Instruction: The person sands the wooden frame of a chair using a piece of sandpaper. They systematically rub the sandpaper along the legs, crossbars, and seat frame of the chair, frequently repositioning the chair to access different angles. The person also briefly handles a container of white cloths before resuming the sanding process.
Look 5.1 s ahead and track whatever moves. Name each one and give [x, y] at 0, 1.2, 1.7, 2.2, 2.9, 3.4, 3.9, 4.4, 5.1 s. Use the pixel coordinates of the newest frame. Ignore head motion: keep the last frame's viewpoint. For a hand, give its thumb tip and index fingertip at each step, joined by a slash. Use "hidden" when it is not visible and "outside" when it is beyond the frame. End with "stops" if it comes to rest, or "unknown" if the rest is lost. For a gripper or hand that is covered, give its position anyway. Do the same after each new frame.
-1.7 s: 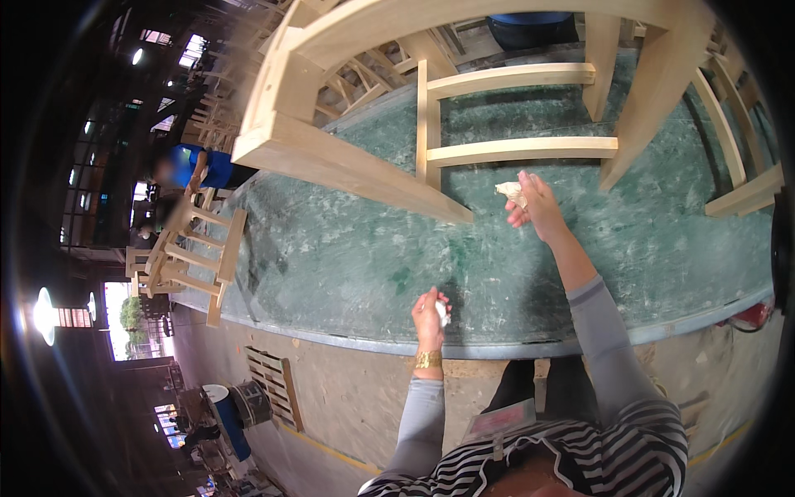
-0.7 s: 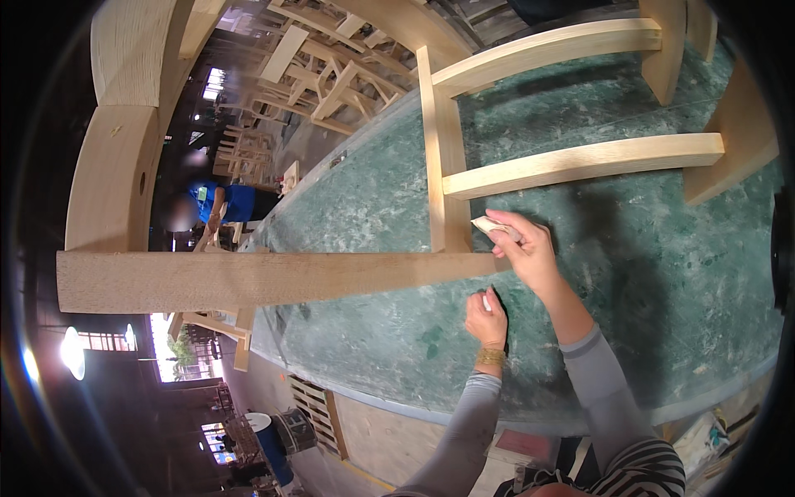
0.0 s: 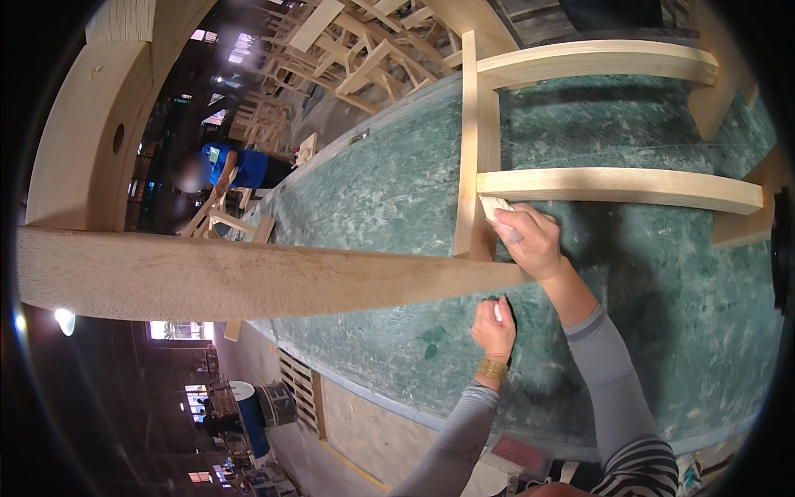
small glue bottle wrapped in beige paper: [501, 215] [499, 214] [500, 208] [509, 212] [507, 209] [509, 211] [499, 207] [543, 226] [581, 202]
right hand: [495, 221]/[499, 212] [497, 215]/[500, 214] [504, 217]/[504, 213] [510, 218]/[507, 213] [511, 219]/[509, 213] [510, 218]/[507, 212] [502, 213]/[497, 209] [533, 226]/[536, 212] [575, 196]/[575, 191]

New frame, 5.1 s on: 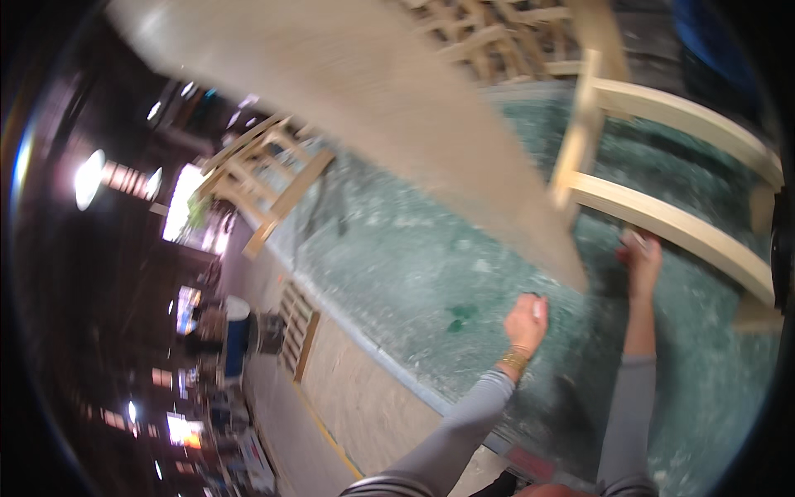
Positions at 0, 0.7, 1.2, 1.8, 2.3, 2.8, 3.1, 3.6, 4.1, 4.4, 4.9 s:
small glue bottle wrapped in beige paper: [636, 242] [617, 129] [608, 127] [605, 119] [606, 119] [605, 115] [606, 125] [609, 129] [627, 199] [631, 326] [639, 340]
wad of white cloths: [537, 307] hidden hidden hidden hidden hidden hidden hidden [526, 318] [527, 305] [570, 348]
left hand: [543, 297]/[537, 303] [533, 305]/[528, 298] [538, 309]/[533, 301] [539, 311]/[532, 301] [539, 312]/[532, 302] [539, 313]/[531, 303] [538, 311]/[531, 303] [539, 311]/[531, 301] [533, 304]/[526, 300] [534, 290]/[531, 299] [561, 326]/[590, 324]
right hand: [633, 234]/[634, 231] [611, 128]/[613, 119] [601, 133]/[604, 117] [602, 126]/[603, 113] [599, 123]/[602, 109] [601, 126]/[603, 113] [600, 138]/[604, 126] [610, 129]/[606, 120] [625, 201]/[624, 199] [622, 328]/[635, 312] [584, 361]/[595, 346]

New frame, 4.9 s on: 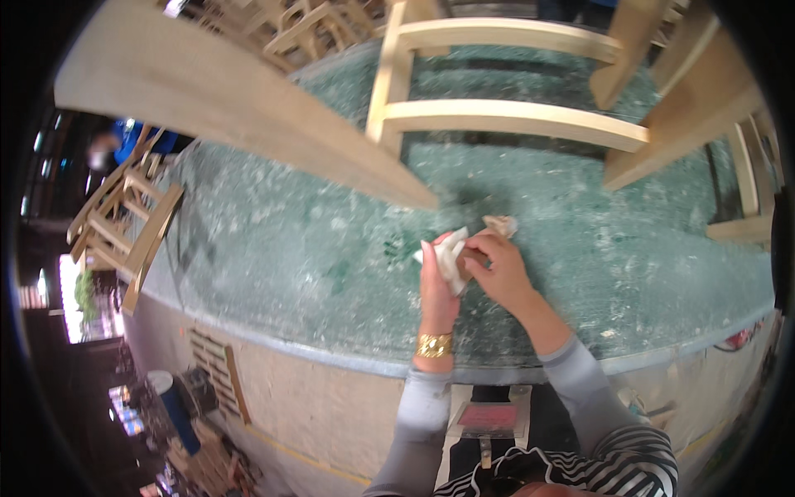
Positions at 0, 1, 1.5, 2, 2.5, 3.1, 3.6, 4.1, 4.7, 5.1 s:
wad of white cloths: [445, 258] [397, 239] [401, 241] [400, 241] [399, 240] [399, 240] [400, 243] [404, 255] [408, 261] [409, 262]
small folded white cloth: hidden [448, 173] [384, 137] [411, 151] [398, 145] [430, 116] [452, 97] [403, 39] [420, 76] [401, 48]
left hand: [426, 242]/[455, 232] [396, 230]/[385, 225] [399, 233]/[390, 228] [398, 233]/[389, 228] [399, 233]/[389, 228] [398, 232]/[388, 229] [398, 238]/[389, 229] [401, 246]/[389, 242] stops
right hand: [463, 263]/[467, 246] [457, 172]/[453, 150] [400, 148]/[382, 125] [427, 162]/[410, 139] [408, 153]/[394, 136] [466, 136]/[463, 137] [448, 96]/[452, 88] [413, 48]/[406, 32] [431, 75]/[418, 59] [412, 55]/[400, 38]

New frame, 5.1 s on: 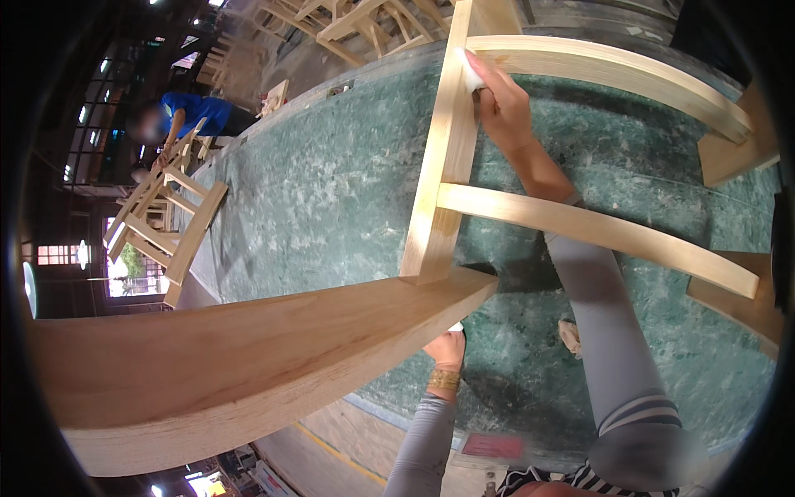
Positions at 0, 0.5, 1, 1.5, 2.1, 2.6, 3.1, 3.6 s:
wad of white cloths: [456, 327] [453, 322] [454, 322] [454, 321] [454, 319] [450, 306] [568, 387] [707, 383]
small folded white cloth: [470, 71] [487, 64] [506, 56] [490, 96] [475, 92] [550, 170] [658, 406] [700, 469]
left hand: [452, 313]/[439, 307] [451, 312]/[437, 303] [451, 313]/[437, 303] [451, 312]/[439, 303] [451, 310]/[437, 298] [447, 304]/[440, 291] [584, 383]/[575, 371] [697, 407]/[721, 365]
right hand: [484, 82]/[467, 56] [490, 80]/[488, 76] [512, 78]/[504, 42] [503, 113]/[489, 86] [496, 105]/[480, 70] [559, 198]/[557, 171] [656, 415]/[667, 406] [697, 475]/[700, 473]

